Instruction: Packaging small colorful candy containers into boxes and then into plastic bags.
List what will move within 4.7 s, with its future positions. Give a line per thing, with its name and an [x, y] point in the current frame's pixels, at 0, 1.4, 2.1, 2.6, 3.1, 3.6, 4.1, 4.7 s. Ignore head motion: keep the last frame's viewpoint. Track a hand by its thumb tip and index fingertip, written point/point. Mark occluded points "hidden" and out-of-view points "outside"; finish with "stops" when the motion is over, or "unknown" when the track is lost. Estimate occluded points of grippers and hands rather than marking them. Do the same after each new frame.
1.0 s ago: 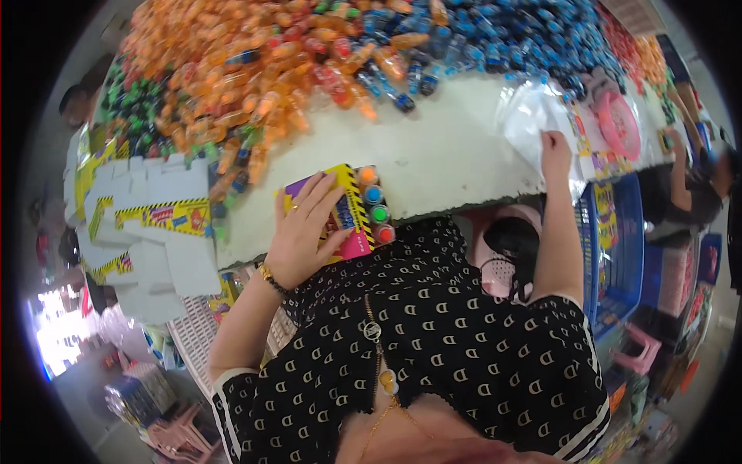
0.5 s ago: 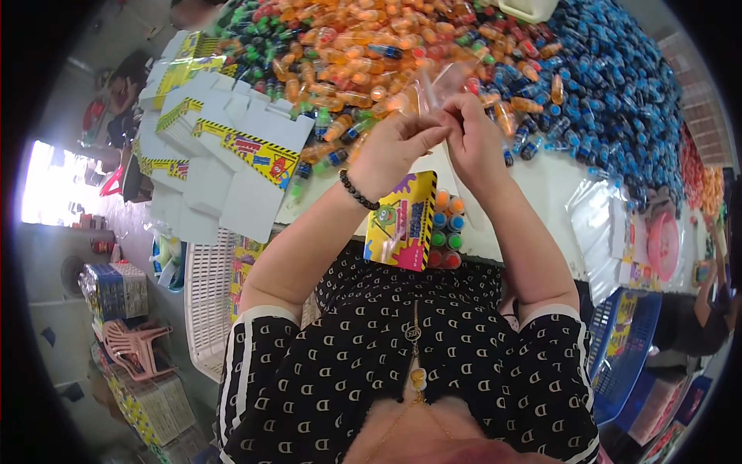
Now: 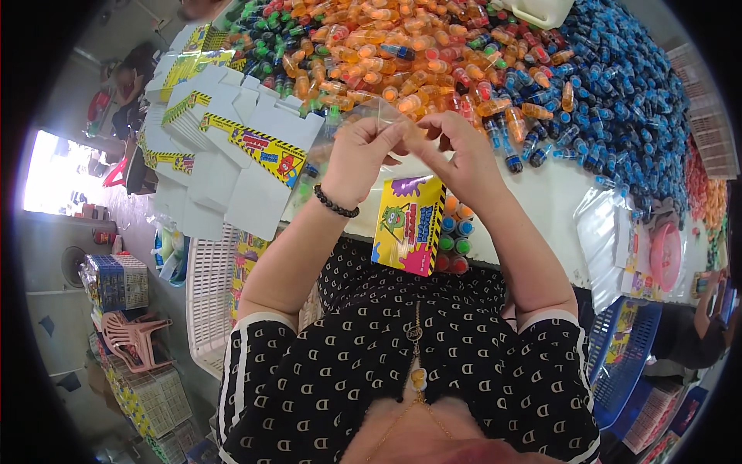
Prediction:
clear plastic bag: [365, 122] [399, 116] [407, 101] [445, 139] [436, 150] [433, 156] stops
left hand: [403, 129]/[405, 135] [351, 117]/[343, 118] [313, 152]/[312, 155] [383, 187]/[386, 184] [384, 192]/[382, 189] [380, 206]/[378, 208] [382, 221]/[377, 211] [382, 198]/[381, 193]
right hand: [426, 137]/[425, 128] [459, 103]/[465, 98] [490, 108]/[463, 99] [485, 207]/[481, 192] [479, 211]/[479, 199] [478, 213]/[480, 210] [488, 229]/[486, 217] [439, 257]/[435, 230]

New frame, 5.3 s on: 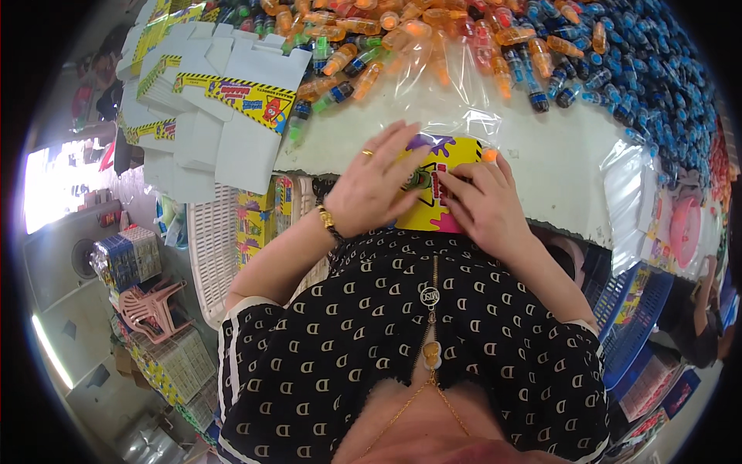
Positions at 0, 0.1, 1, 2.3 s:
clear plastic bag: [443, 90] [443, 90] [440, 90] [446, 144]
left hand: [416, 183]/[423, 152] [429, 195]/[440, 153] [432, 206]/[446, 161] [379, 218]/[382, 212]
right hand: [459, 197]/[454, 169] [485, 185]/[483, 161] [497, 147]/[498, 139] [494, 235]/[500, 232]

